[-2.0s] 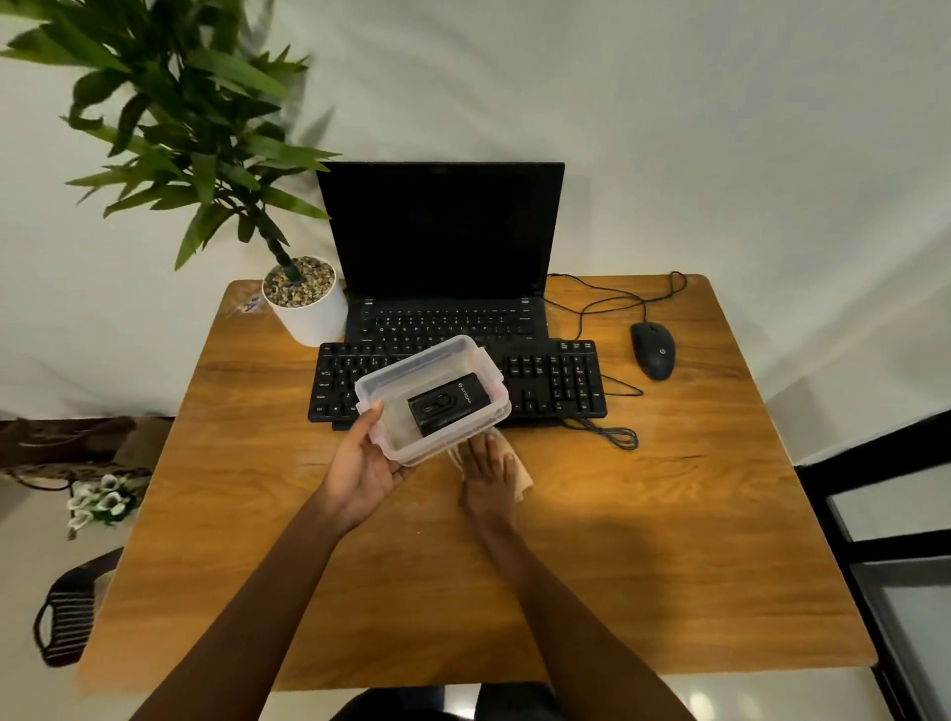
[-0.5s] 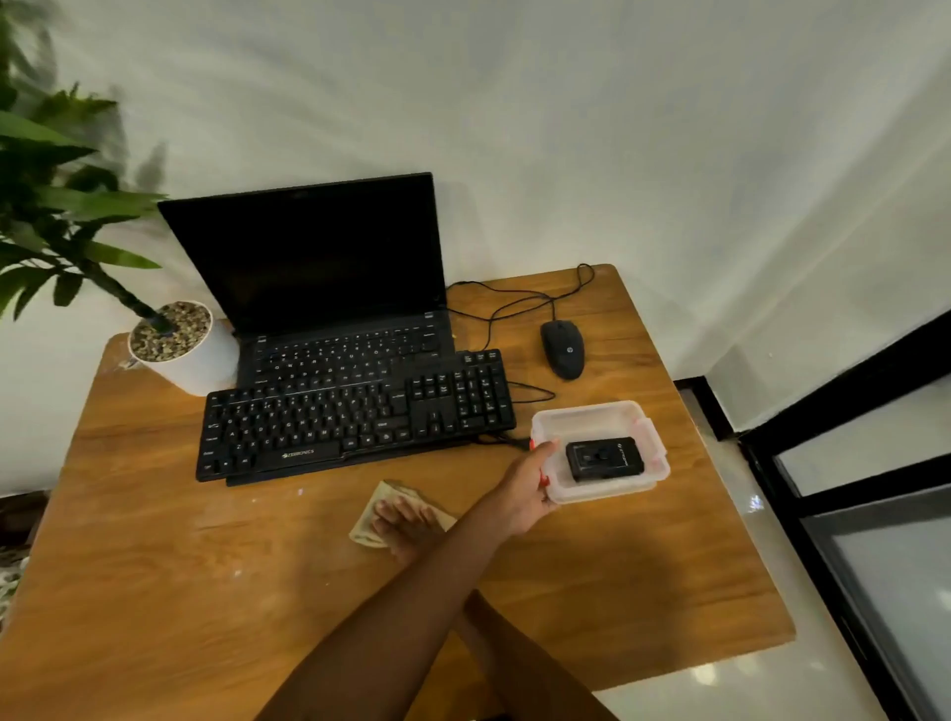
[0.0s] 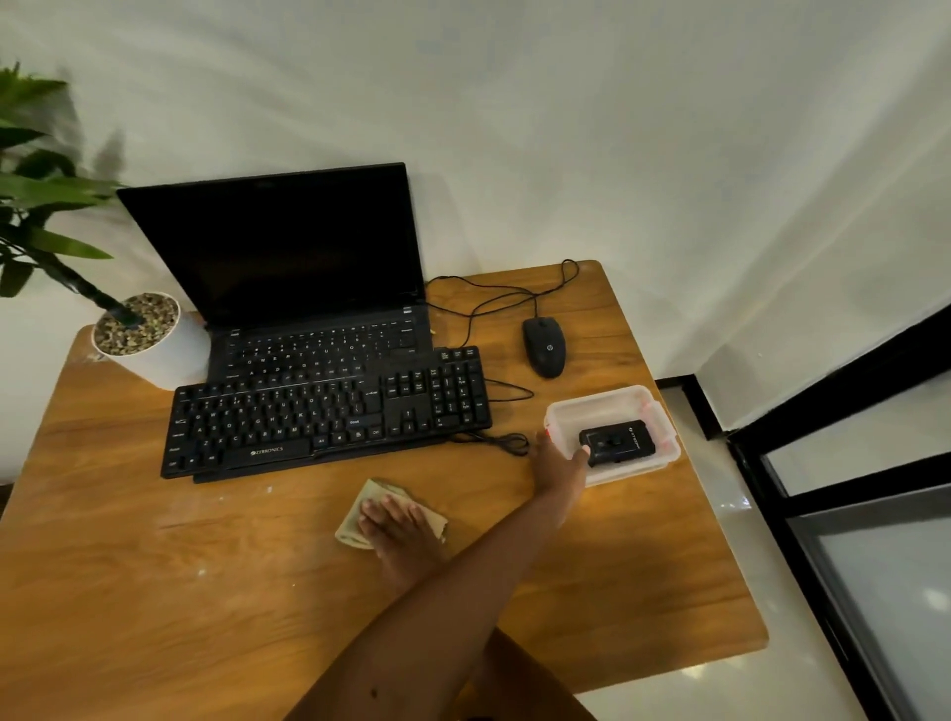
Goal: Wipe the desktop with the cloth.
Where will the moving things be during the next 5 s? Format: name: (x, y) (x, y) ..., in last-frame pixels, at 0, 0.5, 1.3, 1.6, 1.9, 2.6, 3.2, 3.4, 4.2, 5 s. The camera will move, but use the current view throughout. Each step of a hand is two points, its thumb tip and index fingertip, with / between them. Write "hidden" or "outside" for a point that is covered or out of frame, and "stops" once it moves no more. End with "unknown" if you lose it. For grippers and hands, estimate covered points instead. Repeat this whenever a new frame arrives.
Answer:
beige cloth: hidden (489, 480) (396, 496) (348, 503) (285, 515) (382, 509) (239, 576) (212, 584) (274, 576) (297, 519)

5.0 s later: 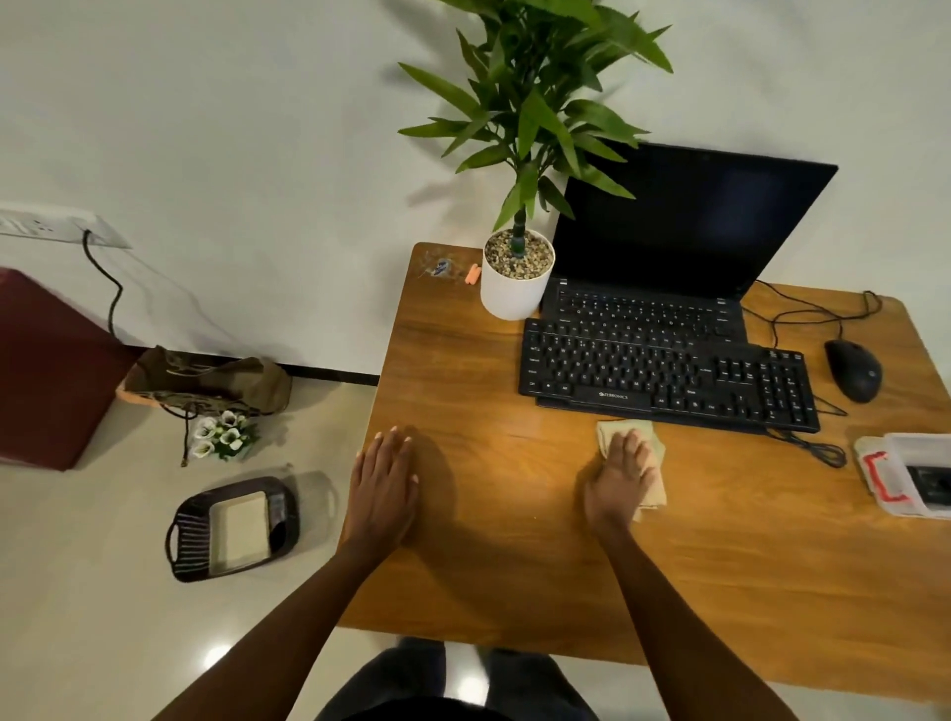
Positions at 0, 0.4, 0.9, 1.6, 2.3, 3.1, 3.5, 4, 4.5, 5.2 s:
beige cloth: (633, 462) (551, 446) (506, 409) (407, 393) (691, 468) (528, 506) (436, 518) (354, 596) (425, 571) (455, 481)
left hand: (415, 472)/(405, 445) (391, 465)/(384, 434) (408, 463)/(404, 435) (378, 436)/(371, 407) (474, 469)/(483, 437) (431, 551)/(427, 513) (359, 600)/(346, 531) (293, 607)/(306, 551) (318, 570)/(335, 533) (346, 521)/(357, 496)
right hand: (603, 456)/(626, 433) (523, 450)/(542, 420) (485, 417)/(502, 379) (388, 415)/(382, 377) (708, 472)/(703, 452) (482, 526)/(511, 484) (392, 545)/(416, 488) (347, 630)/(313, 588) (460, 562)/(469, 530) (417, 483)/(441, 442)

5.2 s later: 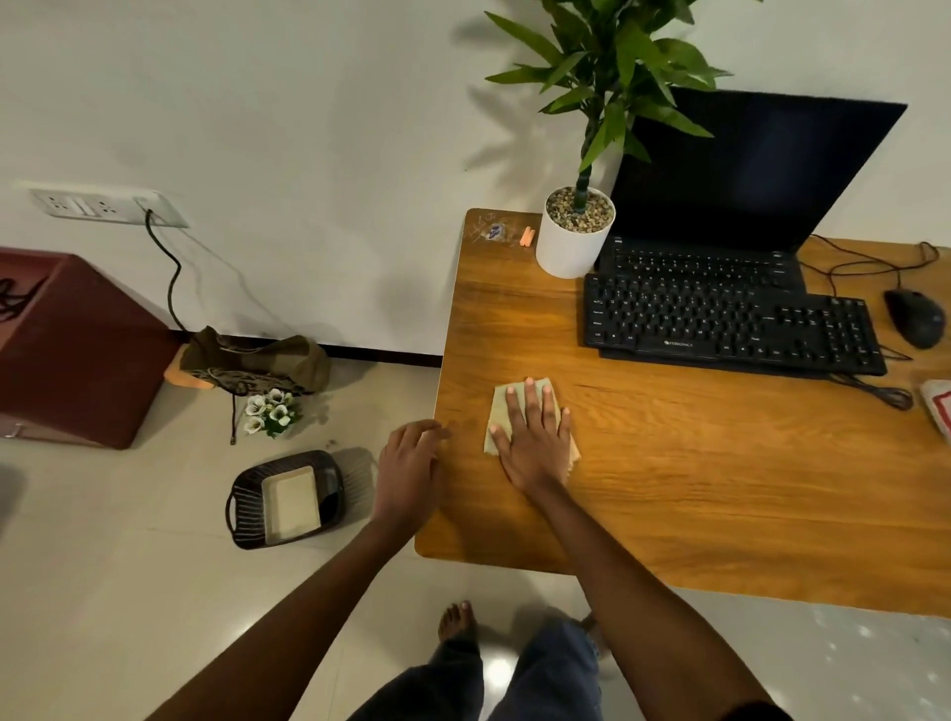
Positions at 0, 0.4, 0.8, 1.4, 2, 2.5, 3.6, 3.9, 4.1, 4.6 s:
beige cloth: (530, 424) (452, 406) (609, 394) (875, 442) (687, 473) (543, 509) (877, 485) outside outside (937, 558)
left hand: (437, 456)/(443, 436) (459, 449)/(458, 427) (546, 450)/(546, 432) (745, 462)/(722, 454) (665, 475)/(649, 458) (531, 522)/(527, 505) (853, 501)/(852, 471) (895, 507)/(892, 482) (906, 512)/(901, 488) (854, 506)/(845, 487)
right hand: (496, 424)/(513, 389) (436, 442)/(422, 396) (593, 402)/(589, 368) (852, 436)/(866, 408) (636, 489)/(678, 435) (503, 552)/(499, 494) (860, 502)/(848, 468) outside outside (923, 557)/(903, 528)

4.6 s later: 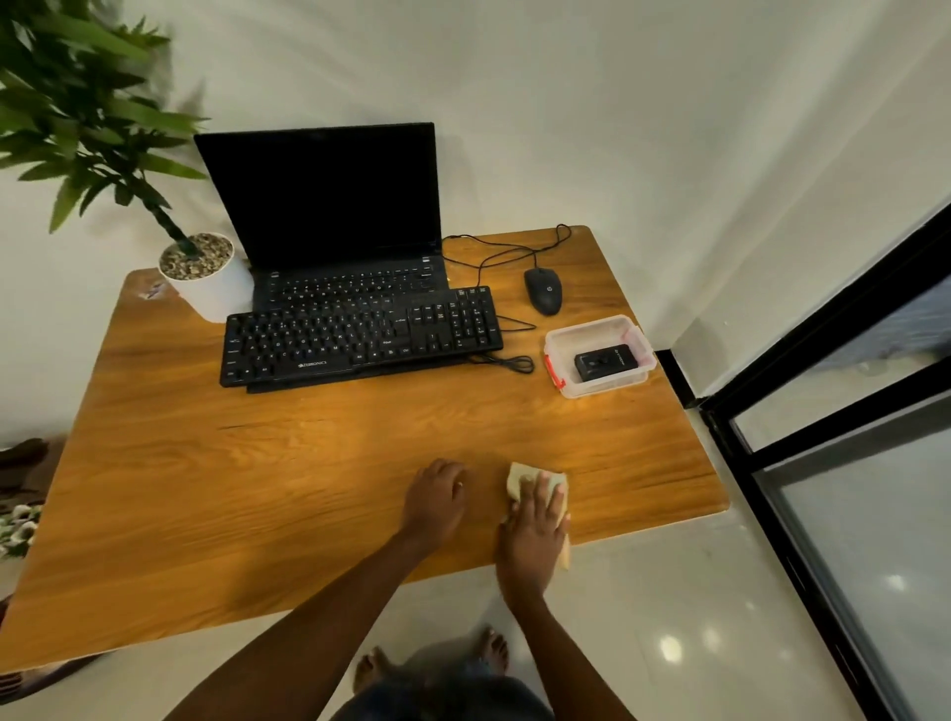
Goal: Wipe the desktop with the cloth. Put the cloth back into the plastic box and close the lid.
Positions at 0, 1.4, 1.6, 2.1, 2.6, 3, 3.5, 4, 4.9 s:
beige cloth: (538, 502) (364, 474) (392, 471) (521, 406) (553, 347) (552, 352) (601, 358) (579, 363) (579, 363)
small black rectangular device: (605, 363) (605, 363) (605, 363) (605, 363) (595, 362) (594, 348) (639, 300) (610, 321) (572, 340)
left hand: (459, 478)/(465, 461) (380, 447)/(377, 447) (409, 457)/(405, 448) (525, 408)/(516, 388) (564, 341)/(543, 322) (555, 329)/(544, 328) (596, 341)/(603, 344) (549, 331)/(563, 322) (326, 343)/(323, 328)
right hand: (516, 507)/(523, 482) (411, 427)/(407, 417) (415, 439)/(414, 426) (545, 376)/(536, 370) (600, 367)/(588, 348) (601, 359)/(596, 342) (640, 323)/(637, 296) (610, 342)/(604, 317) (484, 317)/(482, 318)

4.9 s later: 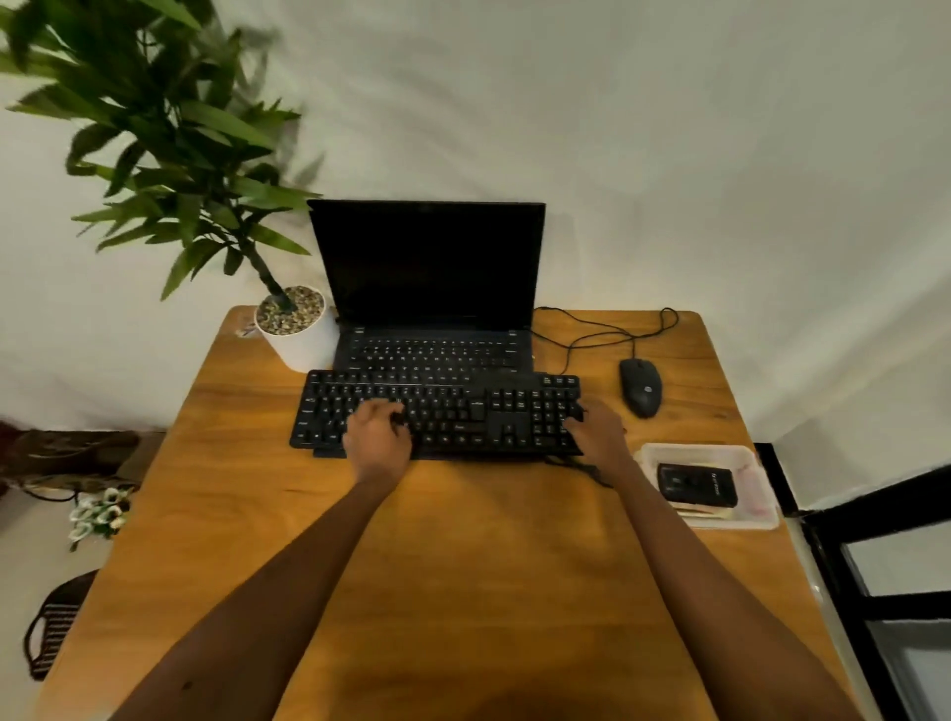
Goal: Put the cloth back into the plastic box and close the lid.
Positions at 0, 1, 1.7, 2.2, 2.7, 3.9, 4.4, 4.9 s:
clear plastic box: (706, 486) (706, 486) (706, 486) (706, 486) (706, 486) (658, 457) (694, 500) (702, 499)
clear plastic lid: hidden hidden hidden hidden (682, 504) (702, 491) (804, 442) (726, 435)
black external keyboard: (437, 415) (426, 486) (422, 552) (416, 558) (396, 559) stops
left hand: (394, 423)/(394, 405) (265, 482)/(280, 476) (251, 549)/(265, 541) (273, 553)/(253, 542) (542, 487)/(545, 475) (615, 470)/(604, 459) (645, 511)/(625, 487) (613, 436)/(645, 469)
right hand: (567, 421)/(564, 419) (572, 493)/(571, 483) (571, 565)/(581, 542) (564, 563)/(573, 540) (711, 515)/(707, 506) (761, 480)/(762, 484) (850, 432)/(855, 410) (788, 430)/(792, 411)

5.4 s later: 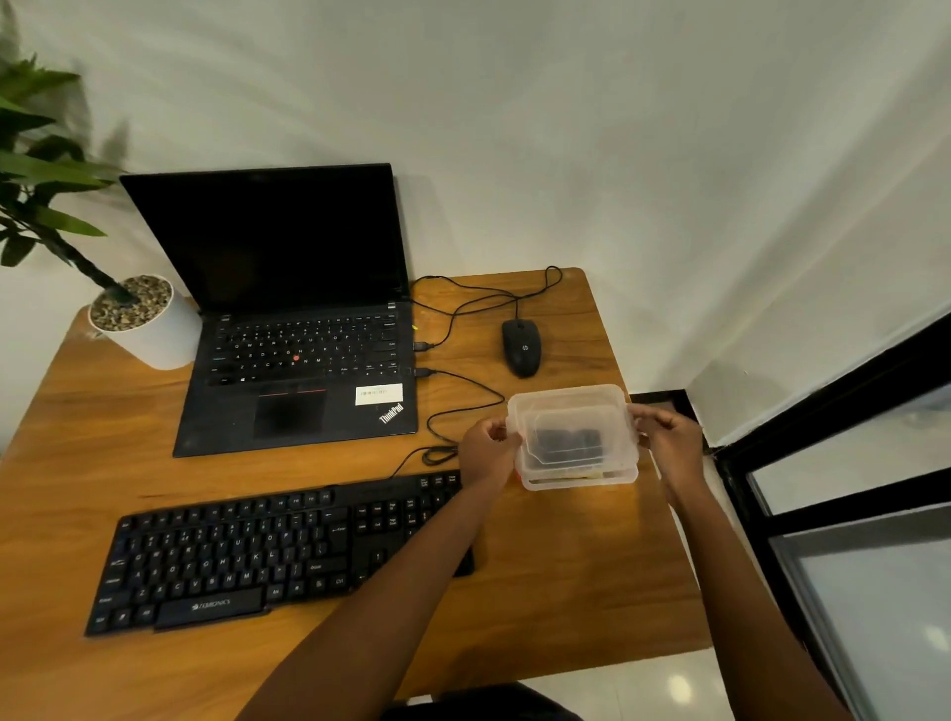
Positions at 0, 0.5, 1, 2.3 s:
clear plastic box: (575, 449) (576, 450) (571, 452) (545, 462)
clear plastic lid: (572, 430) (574, 444) (569, 446) (548, 454)
black external keyboard: (282, 550) (282, 550) (282, 550) (303, 535)
left hand: (515, 434)/(506, 422) (523, 440)/(513, 454) (524, 443)/(517, 446) (124, 581)/(111, 555)
right hand: (637, 418)/(627, 409) (624, 433)/(631, 424) (622, 438)/(627, 429) (439, 543)/(450, 518)

